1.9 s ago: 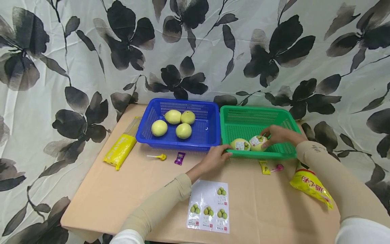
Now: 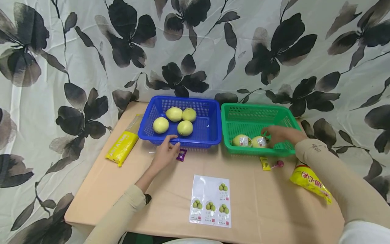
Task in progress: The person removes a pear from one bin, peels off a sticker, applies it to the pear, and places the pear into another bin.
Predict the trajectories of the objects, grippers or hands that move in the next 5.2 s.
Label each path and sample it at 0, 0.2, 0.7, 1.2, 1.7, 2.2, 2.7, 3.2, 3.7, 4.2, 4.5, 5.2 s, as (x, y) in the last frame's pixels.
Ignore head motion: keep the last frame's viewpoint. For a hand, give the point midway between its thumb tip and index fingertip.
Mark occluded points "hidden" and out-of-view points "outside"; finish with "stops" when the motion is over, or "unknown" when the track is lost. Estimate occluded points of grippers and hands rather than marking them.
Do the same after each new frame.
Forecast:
yellow pear: (185, 128) (185, 128) (185, 128) (184, 129) (183, 129) (182, 131) (181, 131) (183, 126) (193, 131) (211, 152) (215, 162) (216, 163)
left hand: (177, 140) (162, 138) (157, 139) stops
right hand: (264, 141) (258, 134) (209, 120) (183, 127) (184, 126) (183, 130) (182, 133) (187, 128) (196, 131) (215, 152) (219, 161) (220, 162)

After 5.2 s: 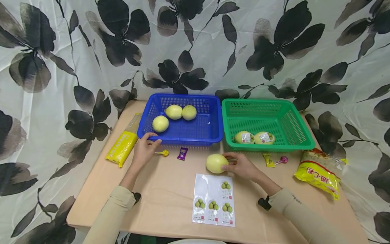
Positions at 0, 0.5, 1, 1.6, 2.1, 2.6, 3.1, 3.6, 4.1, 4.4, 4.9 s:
white pear-picture sticker: (226, 189) (226, 189) (226, 189) (226, 189) (226, 189) (226, 189) (226, 190) (231, 189) (236, 187) (244, 182) (232, 165)
left hand: (157, 138) (157, 138) (157, 138) (159, 138) (197, 178) (197, 180) (199, 184) (198, 187) (199, 187) (199, 186) (201, 182)
right hand: (221, 163) (220, 161) (219, 159) (230, 159) (226, 181) (226, 184) (227, 184) (236, 185) (243, 185) (250, 180) (241, 166)

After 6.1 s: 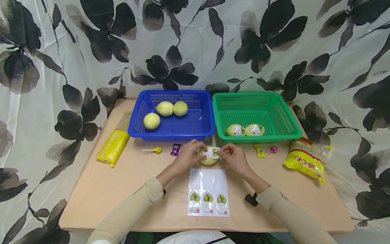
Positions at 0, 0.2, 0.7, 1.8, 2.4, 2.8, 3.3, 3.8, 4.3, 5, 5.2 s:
yellow pear: (208, 156) (209, 156) (209, 156) (210, 156) (211, 157) (226, 161) (249, 136) (239, 112) (232, 116) (227, 122) (226, 122)
white pear-picture sticker: (211, 152) (212, 153) (212, 153) (213, 152) (214, 155) (230, 159) (253, 133) (240, 108) (231, 112) (228, 119) (228, 119)
left hand: (206, 155) (206, 155) (207, 155) (207, 155) (217, 140) (226, 139) stops
right hand: (218, 153) (219, 153) (220, 153) (214, 155) (212, 156) (230, 160) (254, 134) (241, 110) (234, 113) (230, 120) (230, 120)

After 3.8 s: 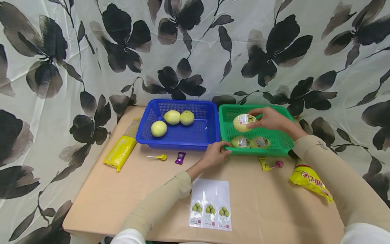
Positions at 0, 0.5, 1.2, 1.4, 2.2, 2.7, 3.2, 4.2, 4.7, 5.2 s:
yellow pear: (244, 123) (237, 126) (232, 132) (232, 132) (235, 131) stops
white pear-picture sticker: (246, 119) (237, 123) (234, 129) (234, 130) (236, 128) stops
left hand: (231, 150) (230, 150) (230, 150) (230, 150) (202, 145) (159, 142) stops
right hand: (247, 121) (240, 124) (236, 130) (236, 131) (236, 125) (209, 112) (181, 113) (192, 123) (190, 123) (188, 125)

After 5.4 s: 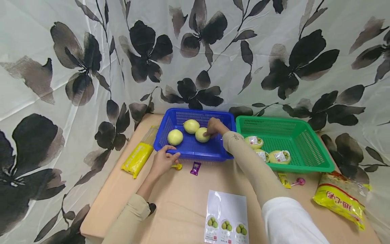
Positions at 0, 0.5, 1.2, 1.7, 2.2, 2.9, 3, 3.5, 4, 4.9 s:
yellow pear: (203, 135) (200, 129) (230, 165) (232, 181) stops
white pear-picture sticker: (211, 229) (211, 229) (211, 229) (211, 229) (211, 229) (211, 229) (211, 229) (211, 229) (211, 229) (221, 226)
left hand: (176, 152) (176, 152) (177, 151) (177, 151) (177, 151) (211, 185) (212, 191) (213, 192) (213, 197) (213, 200)
right hand: (204, 135) (203, 127) (235, 164) (237, 180) (237, 180) (234, 179) (234, 179) (228, 191) (216, 215) (226, 214)

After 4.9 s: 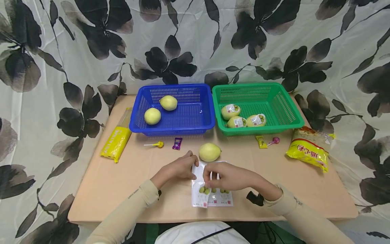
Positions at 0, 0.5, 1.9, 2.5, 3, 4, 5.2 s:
yellow pear: (210, 152) (210, 152) (210, 153) (209, 153) (211, 152) (219, 154) (255, 113)
white pear-picture sticker: (203, 196) (211, 149) (211, 150) (211, 149) (213, 149) (220, 152) (257, 109)
left hand: (195, 174) (199, 146) (205, 152) (206, 151) (207, 151) (221, 132) (227, 132)
right hand: (205, 184) (219, 147) (219, 150) (217, 151) (214, 152) (223, 155) (261, 112)

